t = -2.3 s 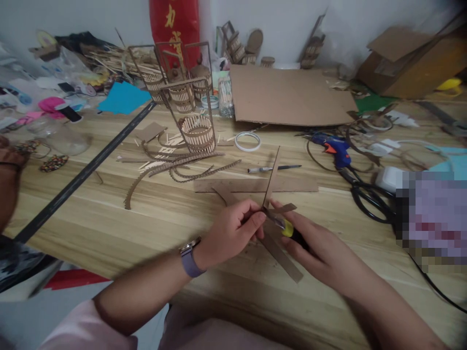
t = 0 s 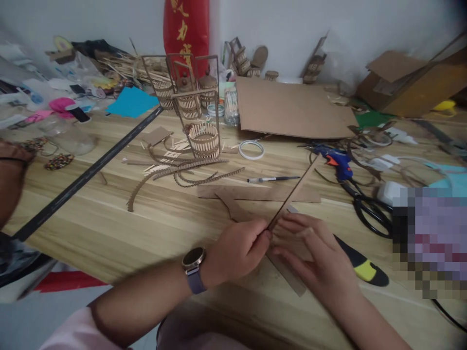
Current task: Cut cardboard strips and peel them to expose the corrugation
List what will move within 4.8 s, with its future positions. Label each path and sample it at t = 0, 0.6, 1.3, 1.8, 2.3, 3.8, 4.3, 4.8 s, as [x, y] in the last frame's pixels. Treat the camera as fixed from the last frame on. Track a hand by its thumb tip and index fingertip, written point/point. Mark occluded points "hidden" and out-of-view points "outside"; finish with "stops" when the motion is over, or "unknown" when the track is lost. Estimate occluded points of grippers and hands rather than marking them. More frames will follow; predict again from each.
narrow partly peeled cardboard strip: [271, 227] [276, 234] [275, 232] [274, 232] [254, 200] [262, 212] [262, 213] [259, 205]
black and yellow utility knife: [343, 249] [343, 249] [343, 249] [343, 249] [318, 231] [305, 246] [306, 247] [315, 247]
left hand: [268, 233]/[259, 245] [272, 241]/[266, 256] [276, 245]/[261, 254] [271, 241]/[260, 252] [250, 208]/[249, 219] [256, 217]/[256, 229] [259, 217]/[257, 228] [256, 211]/[252, 224]
right hand: [279, 239]/[277, 221] [281, 244]/[279, 248] [289, 238]/[288, 242] [284, 243]/[281, 244] [299, 227]/[303, 219] [286, 239]/[270, 225] [289, 238]/[272, 223] [292, 236]/[275, 222]

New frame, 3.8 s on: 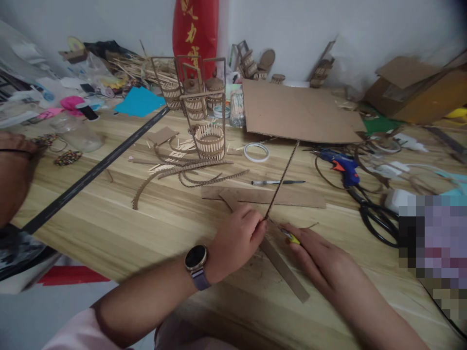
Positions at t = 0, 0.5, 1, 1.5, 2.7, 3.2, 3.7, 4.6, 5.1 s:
narrow partly peeled cardboard strip: [266, 216] [267, 216] [265, 209] [267, 216] [285, 238] [286, 244] [291, 247] [284, 246] [289, 247]
black and yellow utility knife: [310, 253] [312, 254] [321, 255] [314, 257] [303, 237] stops
left hand: [261, 221]/[260, 232] [263, 220]/[261, 232] [261, 214]/[256, 228] [265, 221]/[261, 235] [281, 244]/[283, 252] [284, 257]/[286, 261] [289, 267]/[291, 270] [284, 256]/[283, 264] [286, 263]/[280, 275]
right hand: [291, 244]/[274, 229] [293, 243]/[276, 227] [297, 242]/[280, 227] [295, 244]/[277, 226] [287, 248]/[284, 240] [295, 251]/[292, 255] [301, 252]/[300, 260] [293, 254]/[289, 259] [308, 247]/[302, 255]

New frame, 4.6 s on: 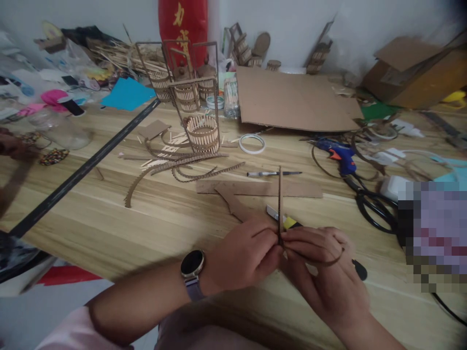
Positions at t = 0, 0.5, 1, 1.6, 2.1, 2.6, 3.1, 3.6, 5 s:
narrow partly peeled cardboard strip: [281, 237] [285, 239] [283, 236] [251, 194] [258, 202] [260, 204] [258, 208] [261, 203] [283, 237]
black and yellow utility knife: [301, 229] [301, 229] [301, 229] [300, 235] [303, 245] [302, 245] [304, 244] [311, 236] [308, 227]
left hand: [280, 247]/[280, 255] [283, 254]/[277, 266] [286, 246]/[273, 253] [251, 199]/[252, 209] [252, 209]/[253, 219] [251, 210]/[254, 220] [253, 210]/[255, 220] [257, 210]/[255, 221] [283, 245]/[278, 250]
right hand: [289, 245]/[285, 251] [304, 238]/[299, 245] [298, 245]/[297, 246] [285, 231]/[284, 218] [285, 236]/[272, 223] [284, 235]/[273, 227] [285, 235]/[275, 234] [290, 227]/[280, 219] [292, 244]/[284, 241]

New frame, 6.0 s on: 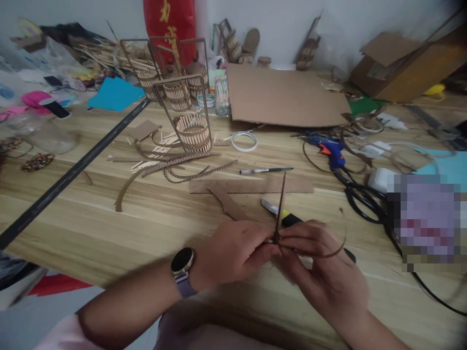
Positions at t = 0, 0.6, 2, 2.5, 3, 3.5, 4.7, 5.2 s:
narrow partly peeled cardboard strip: [277, 235] [273, 237] [270, 238] [273, 236] [251, 201] [246, 196] [262, 216] [266, 222]
black and yellow utility knife: [298, 223] [298, 223] [298, 223] [298, 223] [291, 227] [300, 241] [294, 254] [302, 258]
left hand: [279, 247]/[266, 251] [266, 243]/[260, 257] [270, 247]/[265, 261] [269, 243]/[266, 256] [252, 206]/[255, 224] [247, 195]/[249, 216] [262, 211]/[254, 238] [264, 223]/[251, 244]
right hand: [284, 244]/[282, 249] [278, 245]/[277, 252] [281, 245]/[279, 250] [282, 243]/[282, 249] [274, 222]/[276, 207] [286, 232]/[279, 198] [277, 243]/[259, 217] [281, 249]/[260, 223]

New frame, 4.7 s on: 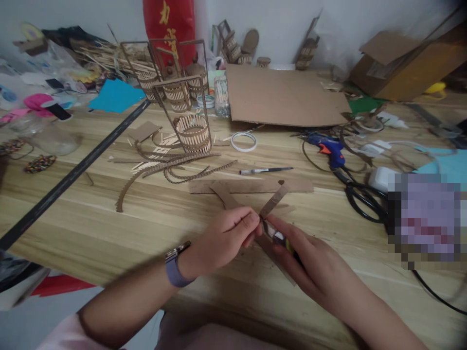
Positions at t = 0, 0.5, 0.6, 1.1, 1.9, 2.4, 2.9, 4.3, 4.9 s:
narrow partly peeled cardboard strip: [262, 216] [266, 222] [267, 225] [265, 221] [269, 226] [268, 222] [249, 204] [268, 235] [273, 238]
black and yellow utility knife: [293, 253] [301, 257] [304, 259] [309, 265] [315, 283] [314, 279] [303, 226] [319, 234] [319, 234]
left hand: [261, 211]/[254, 238] [264, 223]/[251, 243] [265, 226]/[253, 244] [264, 226]/[255, 243] [272, 234]/[256, 251] [265, 233]/[264, 248] [252, 208]/[246, 228] [268, 241]/[266, 252] [271, 248]/[267, 263]
right hand: [277, 242]/[259, 217] [280, 249]/[260, 223] [282, 249]/[261, 224] [281, 247]/[262, 218] [287, 240]/[282, 260] [291, 243]/[290, 272] [288, 221]/[282, 206] [276, 243]/[272, 248] [284, 240]/[283, 249]

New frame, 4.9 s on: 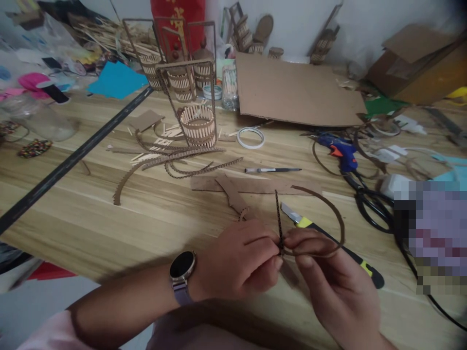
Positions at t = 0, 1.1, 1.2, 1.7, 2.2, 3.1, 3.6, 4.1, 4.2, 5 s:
narrow partly peeled cardboard strip: [282, 245] [277, 242] [278, 243] [256, 201] [261, 209] [271, 223] [271, 226] [273, 229] [274, 229] [276, 233]
black and yellow utility knife: [334, 245] [334, 245] [334, 245] [312, 231] [307, 249] [297, 259] [301, 261] [305, 264] [308, 266] [320, 301]
left hand: [279, 256]/[272, 271] [274, 250]/[269, 266] [275, 250]/[271, 265] [258, 205]/[260, 223] [261, 208]/[260, 232] [272, 225]/[257, 246] [274, 230]/[254, 249] [274, 232]/[259, 251] [275, 233]/[259, 251] [275, 239]/[259, 253]
right hand: [294, 249]/[292, 258] [294, 250]/[291, 257] [294, 252]/[291, 256] [290, 221]/[294, 206] [289, 244]/[290, 209] [283, 251]/[270, 225] [284, 252]/[270, 232] [286, 253]/[271, 240] [287, 254]/[275, 244] [289, 253]/[274, 244]

